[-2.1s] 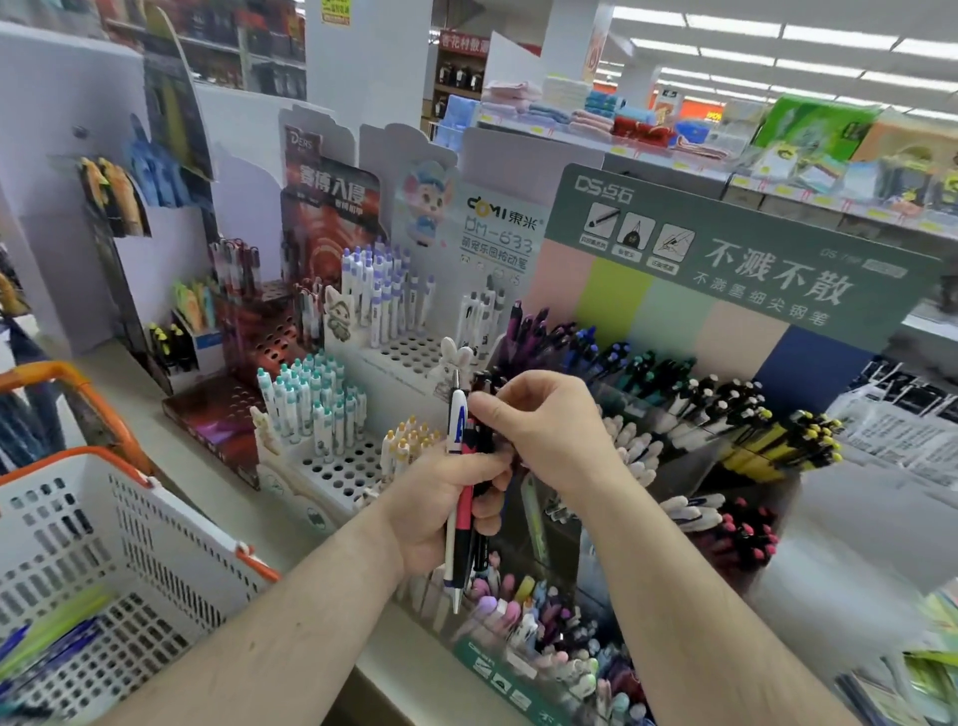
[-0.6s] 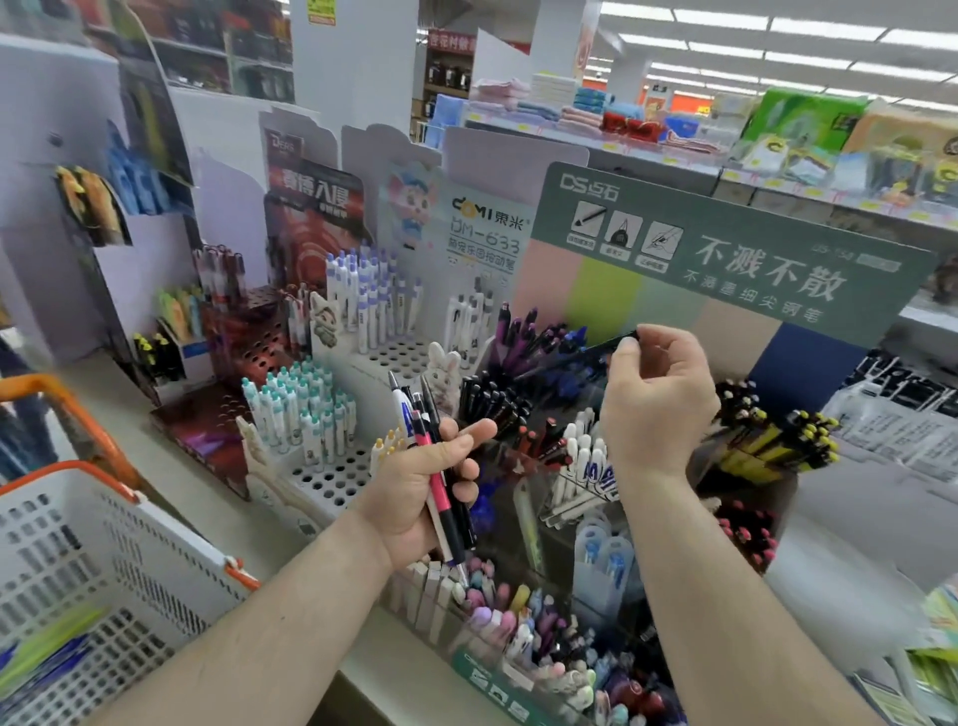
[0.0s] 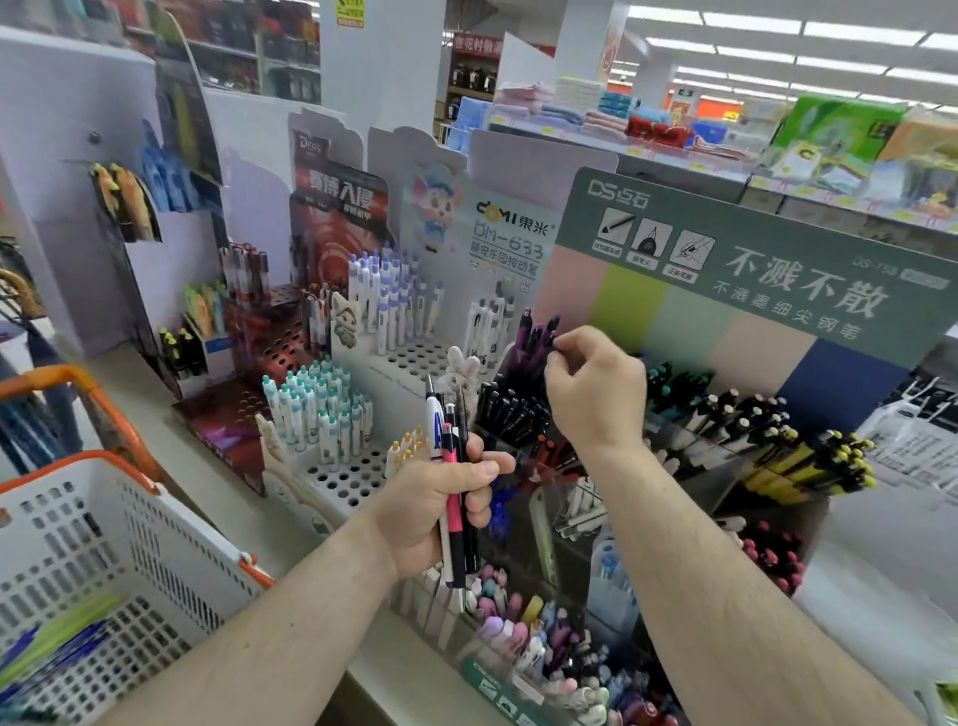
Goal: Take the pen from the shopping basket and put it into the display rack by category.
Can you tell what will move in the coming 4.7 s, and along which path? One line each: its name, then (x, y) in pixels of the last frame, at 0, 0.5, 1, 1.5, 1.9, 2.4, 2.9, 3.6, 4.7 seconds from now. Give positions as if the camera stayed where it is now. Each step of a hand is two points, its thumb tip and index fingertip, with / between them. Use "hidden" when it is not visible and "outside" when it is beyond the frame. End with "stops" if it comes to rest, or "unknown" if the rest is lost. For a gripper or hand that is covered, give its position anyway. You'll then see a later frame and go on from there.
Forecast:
black pen: (465, 479) (484, 479) (553, 485) (514, 480) (548, 436) (566, 366) hidden hidden hidden
pink and black pen: (454, 506) (465, 524) (473, 506) (459, 507) (457, 502) (435, 501) (439, 494) (546, 498) (856, 519)
pink and black pen: hidden hidden hidden (443, 516) (438, 507) (421, 507) (421, 514) (483, 545) (578, 561)
white pen with blue logo: (442, 486) (457, 494) (454, 493) (434, 494) (428, 495) (406, 489) (410, 495) (472, 511) (565, 535)
left hand: (498, 478)/(482, 455) (516, 498)/(518, 475) (497, 445)/(522, 472) (499, 457)/(497, 461) (476, 449)/(490, 438) (461, 455)/(476, 444) (472, 474)/(490, 461) (533, 487)/(543, 506) (625, 508)/(631, 507)
right hand: (561, 348)/(551, 345) (489, 402)/(487, 421) (565, 400)/(545, 424) (510, 481)/(518, 500) (631, 420)/(639, 413) (595, 346)/(610, 324) (522, 372)/(521, 411) (587, 429)/(582, 436) outside

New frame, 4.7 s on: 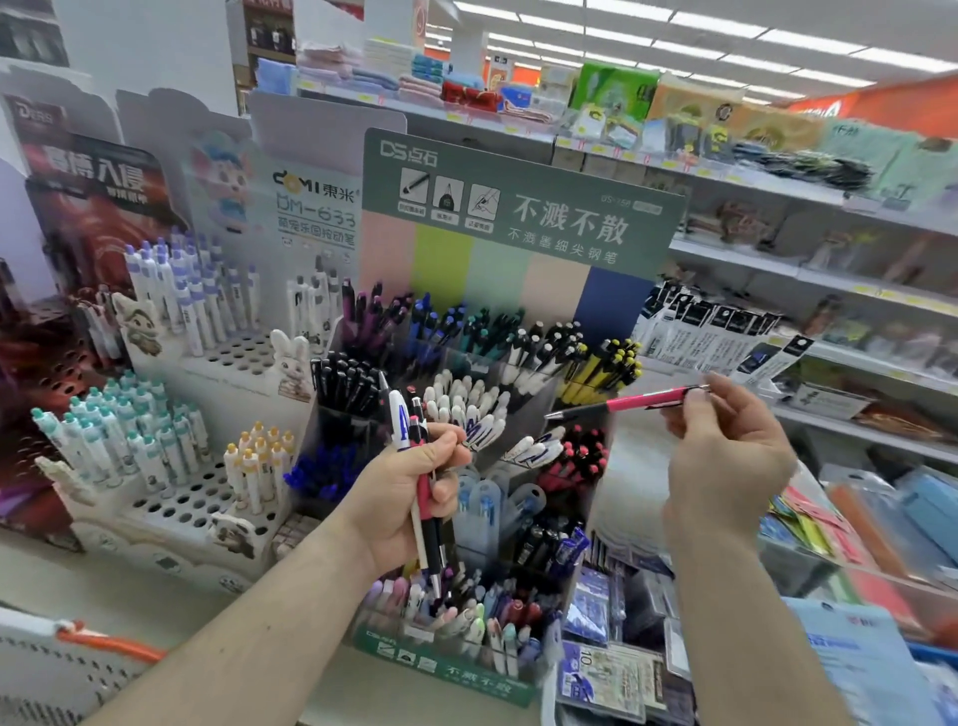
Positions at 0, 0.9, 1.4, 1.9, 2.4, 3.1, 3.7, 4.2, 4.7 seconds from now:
pink and black pen: (629, 403) (578, 425) hidden hidden hidden hidden hidden hidden hidden
pink and black pen: (425, 501) (439, 507) (451, 516) (437, 537) (485, 442) (582, 375) (571, 416) hidden hidden
white pen with black grip: hidden hidden hidden hidden hidden hidden (445, 479) (461, 461) (466, 484)
white pen with blue logo: (410, 482) (426, 488) (441, 493) (428, 516) (393, 501) (399, 483) (429, 480) (443, 490) (427, 504)
left hand: (459, 443)/(464, 441) (478, 454)/(481, 448) (501, 468)/(502, 467) (503, 486)/(486, 504) (430, 449)/(445, 467) (435, 439)/(446, 443) (473, 445)/(483, 454) (487, 461)/(507, 465) (469, 461)/(503, 475)
right hand: (693, 393)/(699, 376) (591, 403)/(577, 391) (588, 406)/(563, 406) (447, 457)/(456, 477) (542, 401)/(535, 410) (656, 337)/(651, 344) (575, 394)/(570, 384) (558, 409)/(559, 404) (482, 414)/(488, 432)

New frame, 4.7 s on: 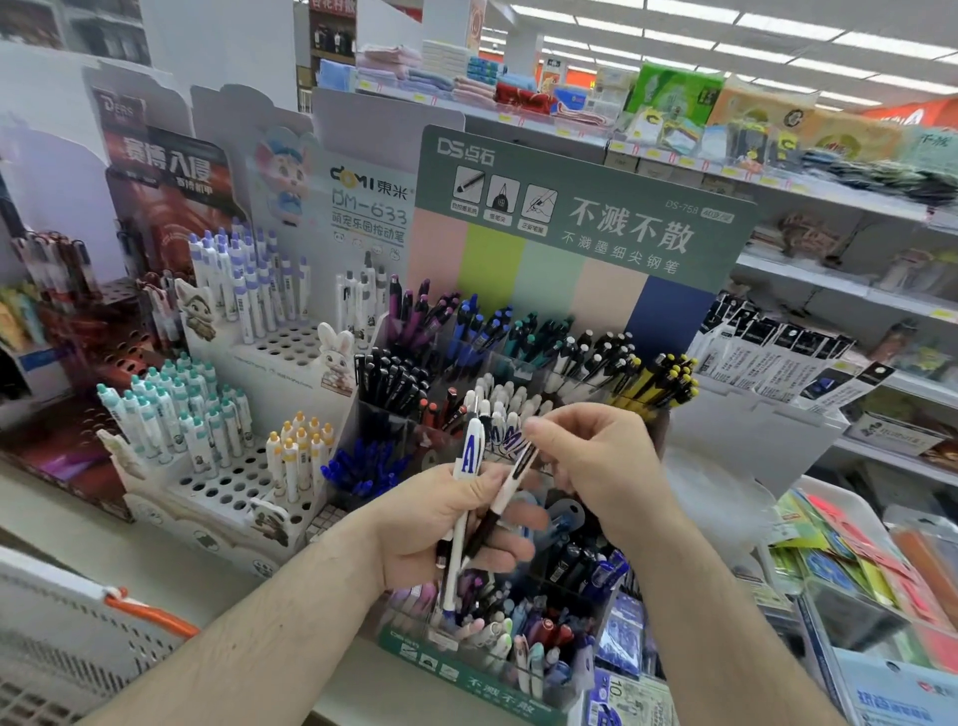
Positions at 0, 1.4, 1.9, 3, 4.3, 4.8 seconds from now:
white pen with black grip: (504, 495) (594, 353) hidden hidden hidden hidden
white pen with blue logo: (463, 512) (474, 461) (477, 479) (624, 404) hidden hidden
black pen: hidden hidden hidden (471, 470) (451, 408) (443, 320)
white pen with black grip: hidden (463, 429) (471, 435) (449, 439) (357, 441) (311, 418)
left hand: (509, 472)/(543, 488) (519, 434)/(540, 430) (524, 451)/(540, 455) (493, 430)/(524, 434) (360, 404)/(428, 402) (330, 389)/(379, 402)
right hand: (525, 423)/(530, 443) (600, 325)/(600, 326) (565, 326)/(563, 330) (687, 371)/(686, 375) (520, 394)/(527, 390) (482, 295)/(489, 288)

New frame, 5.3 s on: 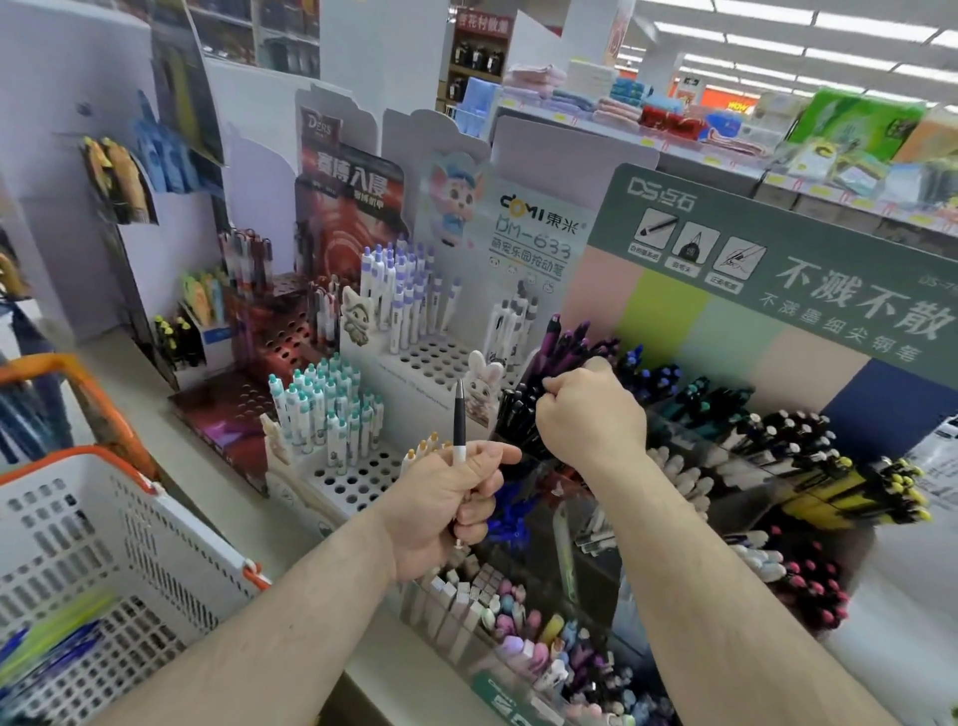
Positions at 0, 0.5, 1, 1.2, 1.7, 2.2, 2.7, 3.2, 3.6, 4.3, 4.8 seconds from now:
white pen with black grip: (460, 454) (475, 459) (629, 495) (669, 506) (914, 410) (762, 434) (750, 438) hidden hidden hidden hidden
left hand: (501, 452)/(522, 459) (475, 422)/(524, 420) (554, 450)/(588, 465) (586, 468)/(623, 475) (656, 461)/(690, 468) (648, 465)/(685, 471) (672, 480)/(694, 481) (555, 482)/(581, 498) (278, 560)/(306, 560) outside outside
right hand: (553, 389)/(538, 383) (482, 490)/(503, 480) (694, 502)/(692, 489) (751, 516)/(756, 515) outside (785, 407)/(757, 394) (775, 419)/(746, 407) (542, 437)/(530, 442) (276, 541)/(267, 556) (139, 606)/(133, 613) (178, 611)/(165, 620)

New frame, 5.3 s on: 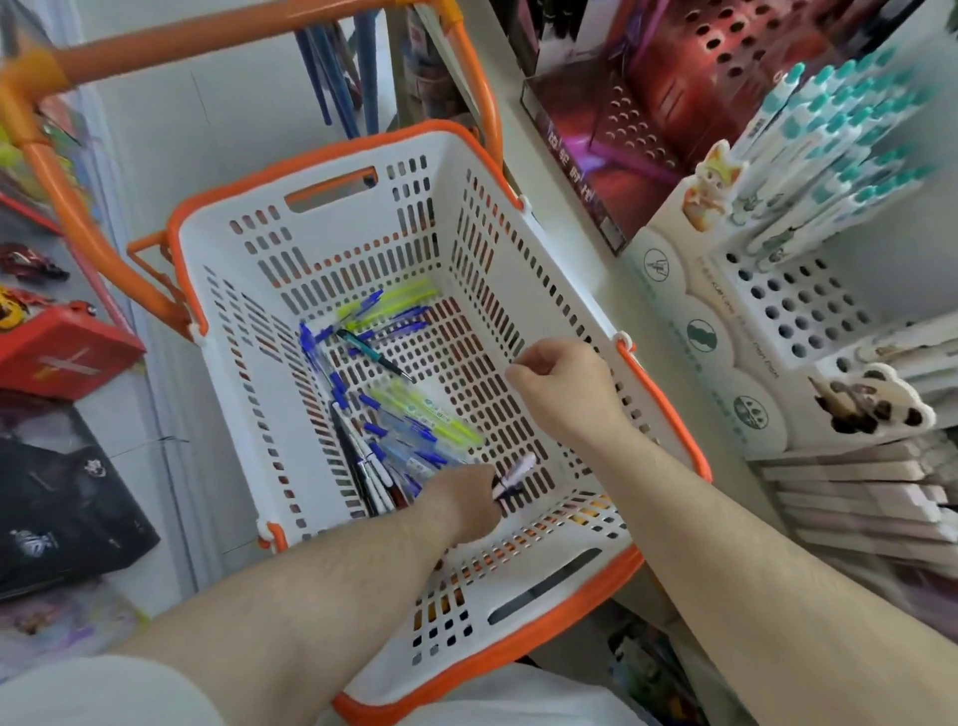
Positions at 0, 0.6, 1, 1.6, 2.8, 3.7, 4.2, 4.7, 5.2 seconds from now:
bunch of assorted pens: (501, 484) (315, 356) (306, 366) (291, 361) (301, 377) (285, 399) (330, 383) (307, 374) (240, 358)
bunch of white, black and red pens: (367, 467) (367, 467) (367, 467) (367, 467) (324, 538) (335, 467) hidden hidden hidden
light blue and yellow packaged pens: (419, 427) (384, 425) (395, 425) (421, 401) stops
left hand: (491, 499)/(488, 491) (356, 348)/(350, 351) (313, 309)/(341, 344) (317, 321)/(318, 323) (329, 341)/(328, 340) (313, 335)/(314, 357) (381, 368)/(389, 378) (372, 359)/(363, 350) (295, 341)/(285, 340)
right hand: (517, 361)/(508, 366) (420, 470)/(429, 448) (455, 464)/(463, 440) (362, 429)/(390, 424) (357, 552)/(361, 526) (373, 465)/(372, 453) (355, 455)/(348, 385) (403, 392)/(342, 399) (405, 374)/(386, 401)

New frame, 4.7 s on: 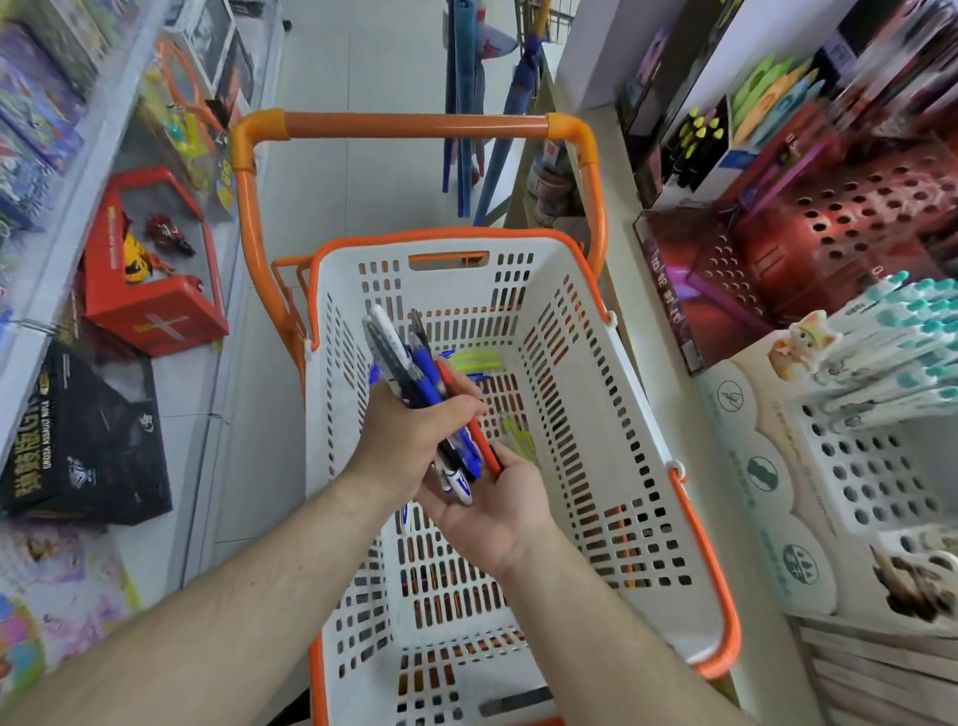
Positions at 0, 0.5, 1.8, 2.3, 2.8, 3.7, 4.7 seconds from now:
bunch of assorted pens: (427, 401) (370, 370) (324, 346) stops
bunch of blue and teal pens: (451, 382) (451, 382) (426, 401) (442, 415) (461, 402) (428, 401) (414, 437)
left hand: (483, 405)/(476, 395) (414, 370)/(409, 367) (359, 358)/(365, 333) stops
right hand: (479, 441)/(427, 430) (480, 424)/(453, 444) (414, 422)/(419, 384) (439, 433)/(455, 399) (454, 389)/(470, 387) (439, 413)/(445, 415) (392, 398)/(400, 402)

